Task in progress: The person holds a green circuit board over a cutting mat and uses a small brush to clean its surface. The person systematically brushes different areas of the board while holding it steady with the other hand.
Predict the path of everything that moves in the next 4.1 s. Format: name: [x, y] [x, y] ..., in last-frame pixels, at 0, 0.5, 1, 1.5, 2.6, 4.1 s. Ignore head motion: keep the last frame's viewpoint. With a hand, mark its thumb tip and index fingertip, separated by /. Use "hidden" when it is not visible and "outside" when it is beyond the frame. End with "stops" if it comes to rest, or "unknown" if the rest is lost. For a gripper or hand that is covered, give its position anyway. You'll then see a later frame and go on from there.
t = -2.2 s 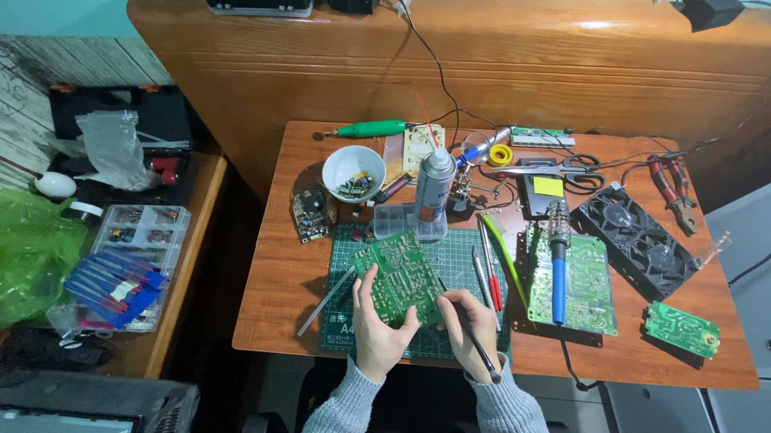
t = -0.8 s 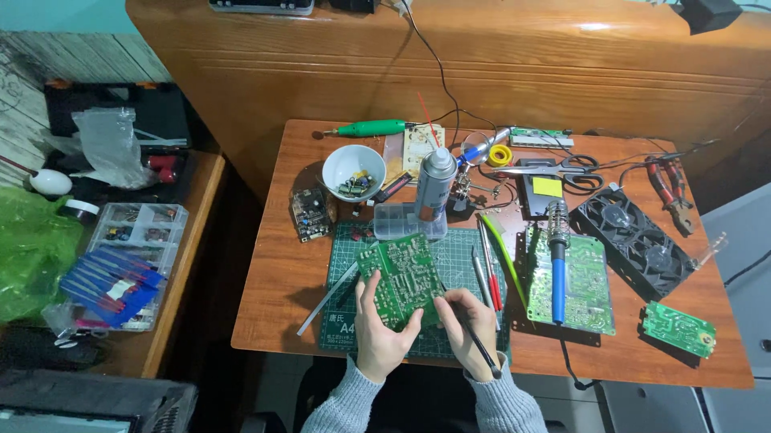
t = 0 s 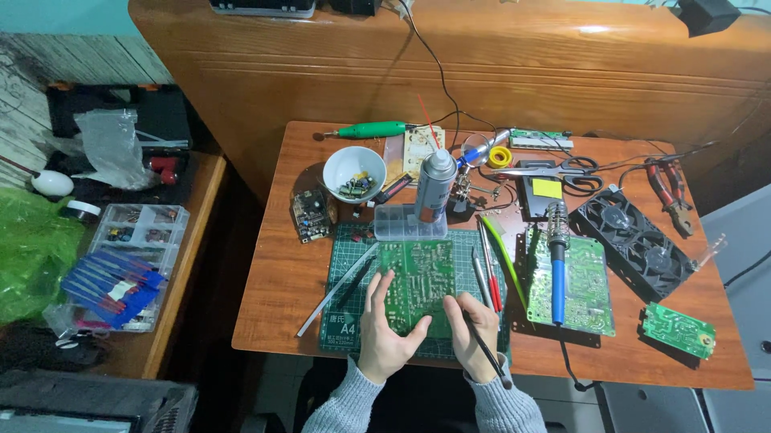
left hand: [429, 319]/[389, 271] [429, 314]/[385, 262] [423, 309]/[380, 262] [429, 314]/[382, 261] [415, 308]/[376, 264] [415, 309]/[375, 264]

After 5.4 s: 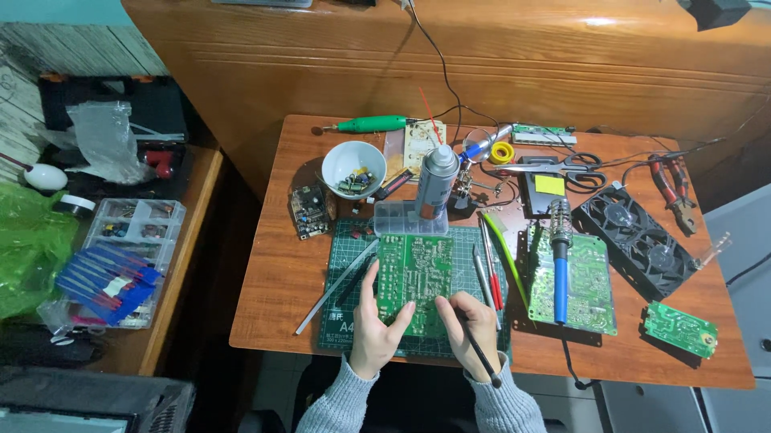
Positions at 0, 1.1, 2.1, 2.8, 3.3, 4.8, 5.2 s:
right hand: [439, 298]/[453, 323] [438, 297]/[453, 323] [439, 298]/[452, 323] [439, 298]/[452, 323] [438, 297]/[453, 323] [455, 292]/[448, 311] [462, 291]/[447, 307]

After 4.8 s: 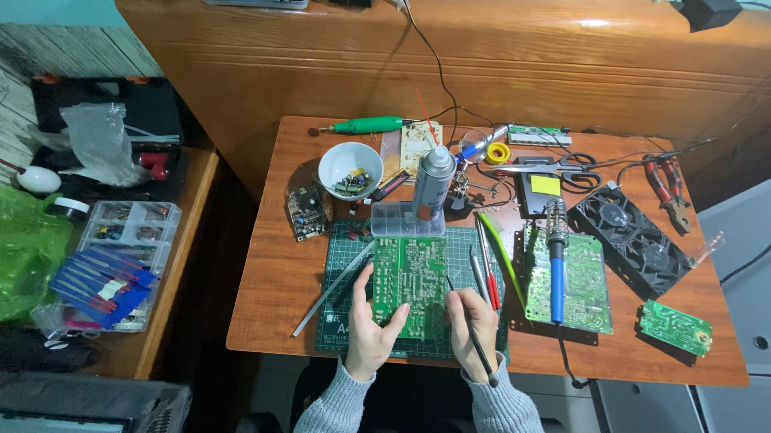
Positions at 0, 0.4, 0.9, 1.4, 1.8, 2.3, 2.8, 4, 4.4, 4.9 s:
right hand: [452, 292]/[445, 311] [459, 292]/[444, 308] [473, 302]/[448, 291] [479, 305]/[447, 297] [474, 301]/[444, 297] [464, 297]/[439, 299] [463, 295]/[440, 298] [457, 294]/[440, 298] [445, 294]/[439, 299] [446, 294]/[437, 298]

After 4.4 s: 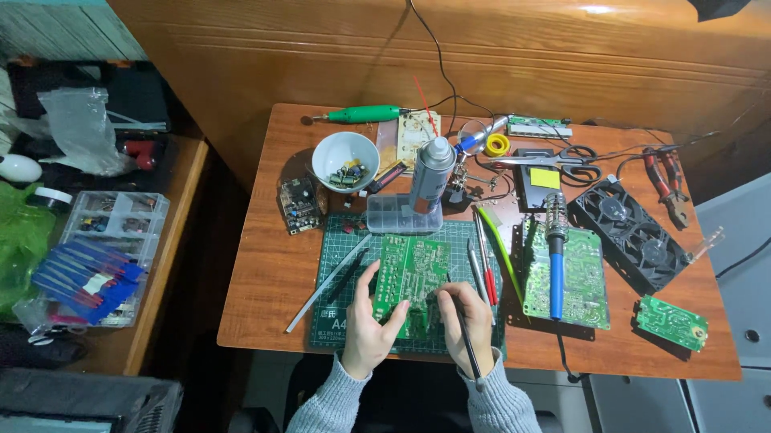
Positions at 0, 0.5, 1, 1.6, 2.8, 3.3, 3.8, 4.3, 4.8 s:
small black brush: [466, 333] [465, 334] [467, 334] [470, 335] [474, 336] [484, 340] [486, 340] [487, 339] [472, 322]
right hand: [443, 290]/[436, 295] [444, 290]/[435, 294] [448, 290]/[434, 294] [451, 289]/[434, 295] [463, 293]/[432, 298] [486, 310]/[449, 295] [480, 306]/[444, 315] [477, 300]/[453, 308] [462, 292]/[463, 279]

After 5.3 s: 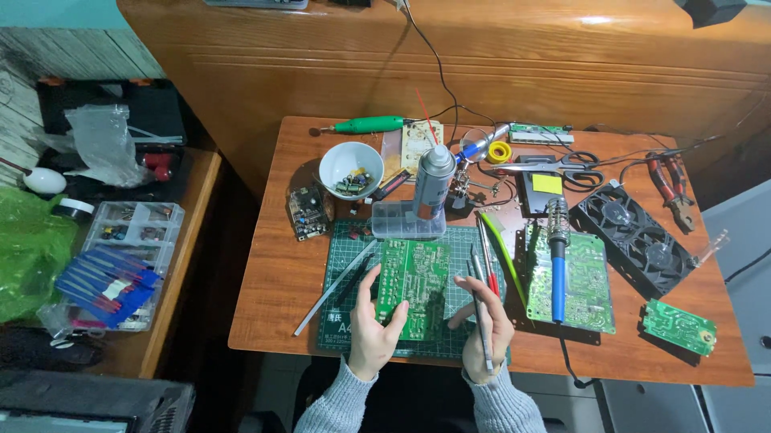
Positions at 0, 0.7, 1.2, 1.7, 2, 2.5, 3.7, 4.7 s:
green circuit board: [412, 289] [414, 288] [417, 289] [417, 288] [415, 287] [420, 289] [400, 268] [398, 265]
small black brush: [481, 319] [466, 331] [463, 321] [454, 329] [456, 322] [450, 315] [465, 316] [459, 315]
left hand: [404, 300]/[377, 265] [405, 301]/[379, 266] [409, 304]/[386, 265] [410, 302]/[386, 266] [419, 314]/[388, 269] [426, 324]/[423, 316] [396, 300]/[378, 264] [396, 299]/[385, 264]
right hand: [488, 304]/[472, 280] [477, 299]/[495, 275] [496, 307]/[509, 309] [466, 301]/[472, 305] [493, 299]/[497, 307] [501, 297]/[504, 301] [461, 301]/[453, 314] [459, 301]/[443, 305]

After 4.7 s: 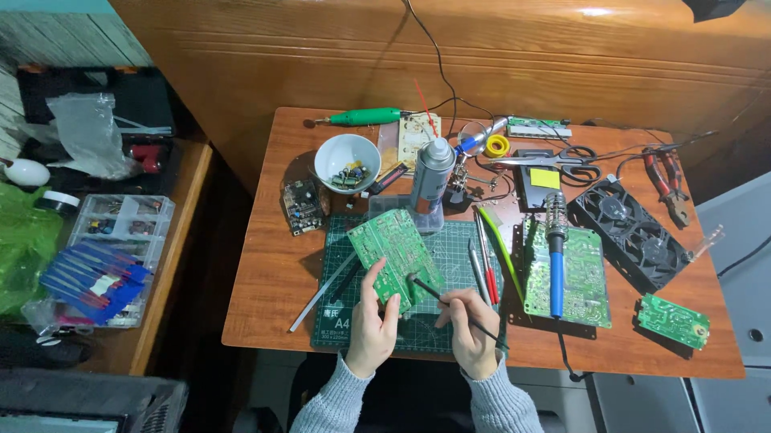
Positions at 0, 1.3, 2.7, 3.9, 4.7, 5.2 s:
small black brush: [458, 310] [469, 307] [460, 313] [470, 322] [464, 325] [463, 322]
left hand: [394, 294]/[382, 259] [398, 295]/[392, 265] [401, 294]/[400, 269] stops
right hand: [458, 296]/[442, 299] [475, 293]/[454, 294] [462, 297]/[442, 306] [470, 299]/[446, 320] [465, 304]/[442, 318] [461, 299]/[443, 311]

